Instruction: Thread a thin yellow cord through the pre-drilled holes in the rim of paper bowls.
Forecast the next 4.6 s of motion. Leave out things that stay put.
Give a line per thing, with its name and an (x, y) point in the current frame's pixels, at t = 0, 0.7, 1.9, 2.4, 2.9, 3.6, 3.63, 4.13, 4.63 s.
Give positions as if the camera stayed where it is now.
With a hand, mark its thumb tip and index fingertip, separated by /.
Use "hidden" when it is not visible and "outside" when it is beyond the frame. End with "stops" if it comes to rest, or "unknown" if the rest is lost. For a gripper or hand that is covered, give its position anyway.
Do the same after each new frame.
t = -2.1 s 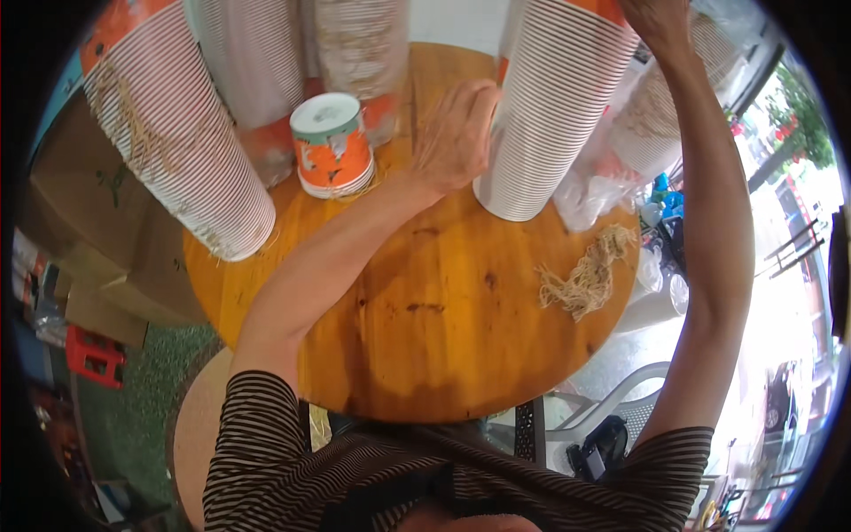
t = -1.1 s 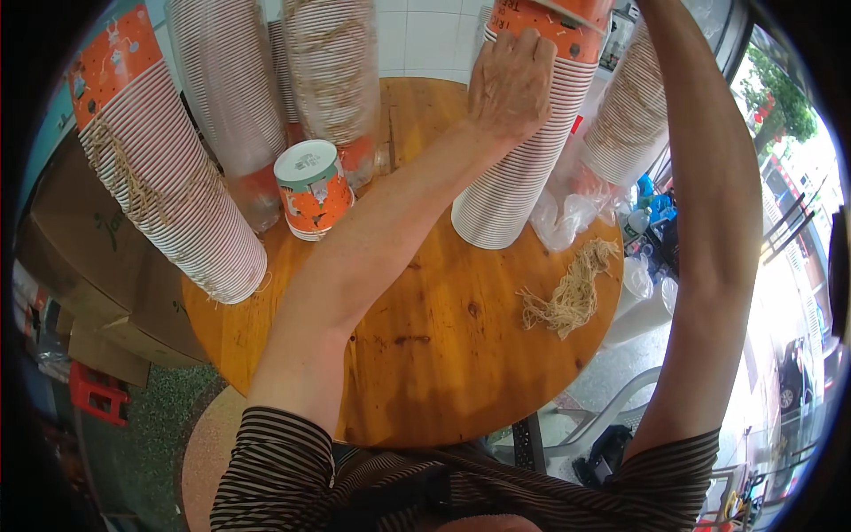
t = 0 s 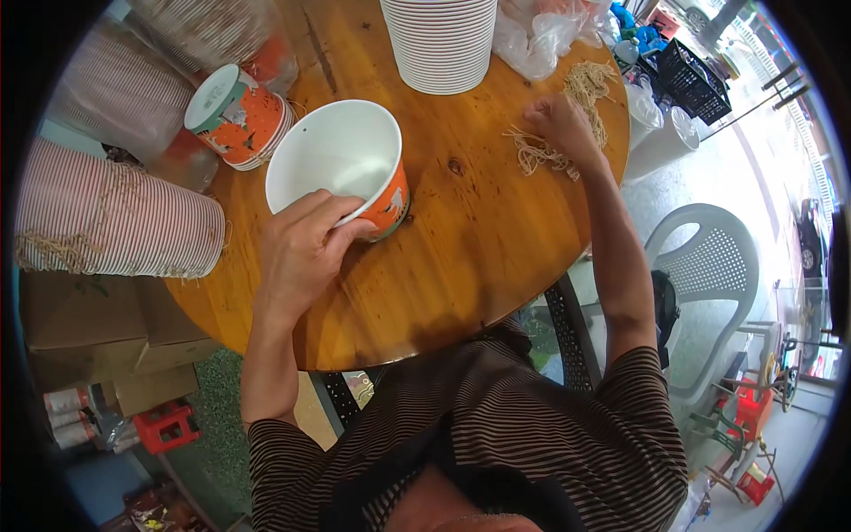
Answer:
orange paper bowl with white interior: (340, 170) (338, 170) (338, 170) (338, 170) (338, 170) (338, 170) (335, 173) (342, 245) (337, 292)
thin yellow cord: hidden hidden (455, 215) (408, 360) (396, 380) (438, 336) (440, 333) (437, 345) (435, 385)
left hand: (369, 224)/(357, 205) (451, 237)/(448, 202) (328, 338)/(334, 341) (381, 374)/(381, 372) (384, 356)/(384, 349) (337, 267)/(303, 250) (337, 252)/(298, 232) (382, 323)/(373, 310) (387, 369)/(384, 358)
right hand: (531, 112)/(540, 117) (513, 94)/(516, 99) (536, 122)/(545, 128) (413, 312)/(390, 276) (398, 354)/(389, 335) (459, 285)/(450, 278) (464, 276)/(454, 268) (442, 304)/(432, 294) (430, 360)/(427, 355)

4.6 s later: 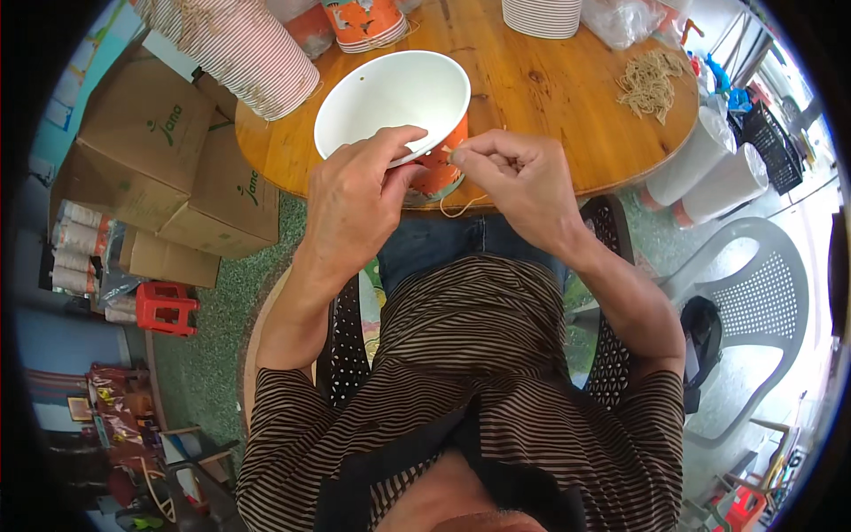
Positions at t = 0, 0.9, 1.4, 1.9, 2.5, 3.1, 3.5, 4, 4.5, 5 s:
orange paper bowl with white interior: (396, 122) (391, 123) (400, 122) (412, 123) (413, 123) (419, 116) (416, 114) (433, 105) (423, 90) (422, 89)
thin yellow cord: (459, 206) (455, 210) (460, 213) (461, 212) (459, 193) (460, 186) (463, 188) (490, 131) (496, 120) (462, 90)
left hand: (415, 165)/(419, 133) (429, 171)/(427, 131) (427, 146)/(439, 119) (437, 130)/(447, 133) (421, 108)/(420, 109) (419, 88)/(418, 75) (447, 91)/(450, 90) (470, 101)/(467, 101) (450, 76)/(443, 73) (451, 78)/(448, 88)
right hand: (465, 157)/(463, 164) (462, 167)/(461, 175) (461, 153)/(462, 163) (461, 152)/(466, 166) (470, 119)/(461, 105) (444, 110)/(438, 112) (465, 107)/(455, 91) (528, 111)/(516, 111) (516, 84)/(500, 89) (475, 106)/(471, 106)

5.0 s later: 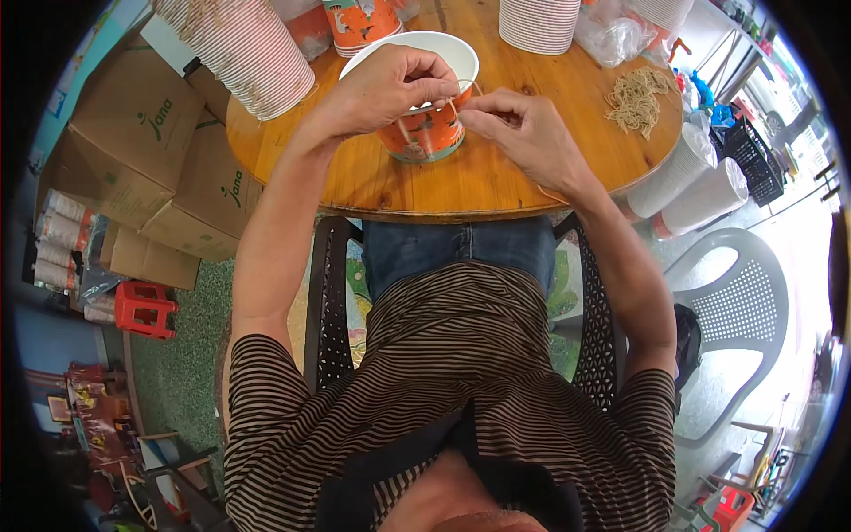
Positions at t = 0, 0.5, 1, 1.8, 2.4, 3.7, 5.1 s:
orange paper bowl with white interior: (419, 97) (412, 97) (404, 98) (399, 102) (401, 101) (412, 100) (410, 104)
thin yellow cord: (463, 100) (453, 103) (459, 103) (455, 99) (445, 92) (433, 94) (440, 102)
left hand: (454, 88)/(449, 98) (452, 86)/(452, 86) (449, 108)/(459, 83) (443, 87)/(445, 82) (437, 83)/(437, 77) (418, 87)/(415, 82) (435, 91)/(432, 94)
right hand: (475, 116)/(470, 116) (458, 111)/(455, 116) (460, 109)/(459, 129) (465, 103)/(459, 107) (442, 99)/(441, 104) (440, 102)/(437, 100) (447, 104)/(439, 112)

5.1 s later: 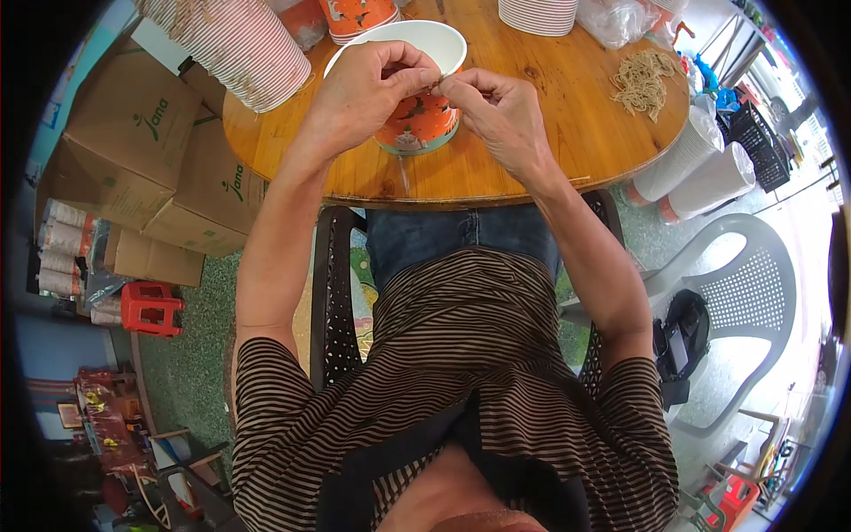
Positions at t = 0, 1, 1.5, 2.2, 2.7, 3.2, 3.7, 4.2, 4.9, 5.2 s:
orange paper bowl with white interior: (408, 88) (409, 86) (409, 88) (420, 77) (409, 76) (423, 64) (422, 62) (427, 65) (429, 79) (429, 78)
thin yellow cord: (440, 84) (430, 88) (429, 86) (457, 88) (469, 93) (523, 158) (534, 155) (528, 154) (477, 154) (482, 157)
left hand: (434, 73)/(431, 76) (401, 52)/(413, 46) (408, 58)/(420, 54) (419, 77)/(434, 66) (419, 83)/(434, 76) (488, 88)/(495, 68) (491, 92)/(498, 81) (487, 106)/(485, 93) (455, 91)/(457, 78) (452, 94)/(458, 74)
right hand: (448, 86)/(439, 95) (464, 92)/(456, 107) (445, 93)/(446, 107) (479, 86)/(468, 102) (482, 78)/(468, 91) (518, 83)/(501, 92) (538, 100)/(533, 107) (526, 103)/(521, 111) (500, 190)/(505, 188) (487, 154)/(494, 155)

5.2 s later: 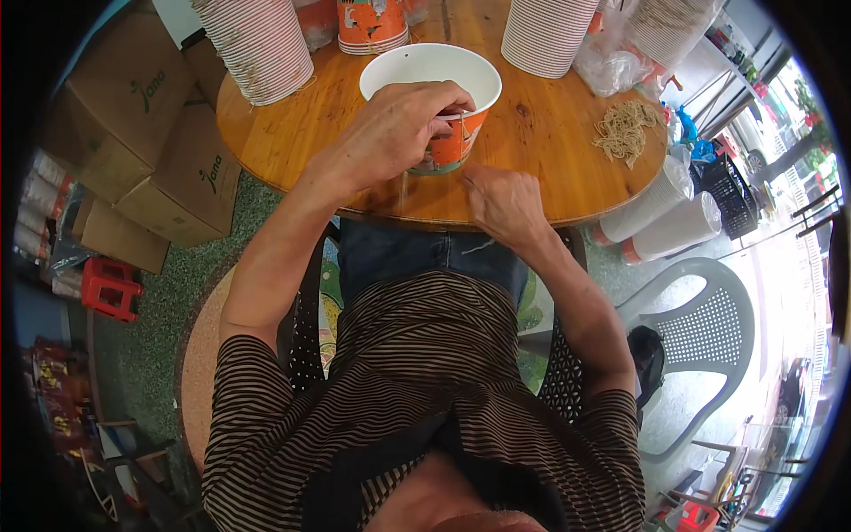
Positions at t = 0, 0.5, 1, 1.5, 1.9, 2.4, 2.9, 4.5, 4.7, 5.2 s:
orange paper bowl with white interior: (435, 102) (422, 98) (392, 97) (436, 118) (440, 122) (434, 97) (464, 121) (486, 126) stops
thin yellow cord: (465, 184) (481, 245) (543, 130) (543, 98) (496, 144) (474, 249) (504, 203) (520, 167) (511, 147) hidden
left hand: (453, 121)/(462, 104) (463, 116)/(456, 113) (372, 116)/(391, 103) (361, 117)/(371, 114) (435, 95)/(456, 66) (506, 124)/(525, 96) (456, 166)/(496, 124) (508, 166)/(513, 136) (502, 141)/(517, 113) (510, 138)/(516, 140)
right hand: (471, 181)/(478, 183) (459, 174)/(460, 167) (637, 163)/(623, 140) (719, 126)/(705, 103) (563, 165)/(551, 174) (535, 349)/(516, 356) (532, 202)/(526, 197) (530, 178)/(524, 181) (526, 171)/(519, 175) (529, 164)/(520, 168)

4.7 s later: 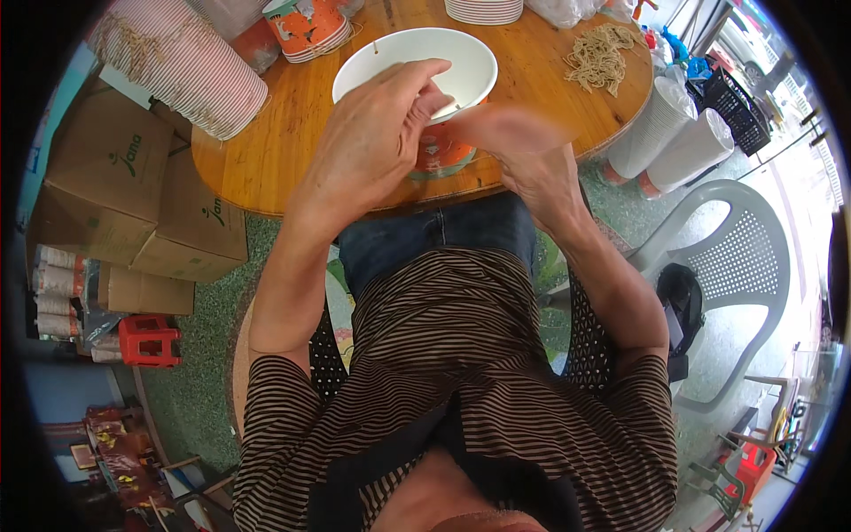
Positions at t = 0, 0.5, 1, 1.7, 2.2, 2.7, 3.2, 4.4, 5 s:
orange paper bowl with white interior: (420, 96) (422, 98) (424, 99) (395, 99) (328, 263) (345, 299) (364, 293) (404, 278) (403, 279)
thin yellow cord: (456, 108) hidden hidden (424, 117) (422, 214) (397, 313) (360, 202) (410, 185) (407, 195)
left hand: (437, 105)/(446, 69) (451, 98)/(462, 98) (457, 103)/(445, 110) (409, 54)/(416, 77) (388, 244)/(393, 224) (353, 219)/(363, 212) (341, 203)/(354, 191) (399, 202)/(400, 211) (392, 203)/(400, 207)
right hand: (478, 128)/(476, 134) (480, 120)/(475, 126) (478, 122)/(473, 128) (440, 93)/(439, 117) (404, 198)/(403, 215) (374, 215)/(377, 228) (360, 217)/(354, 198) (426, 223)/(419, 196) (422, 213)/(419, 209)

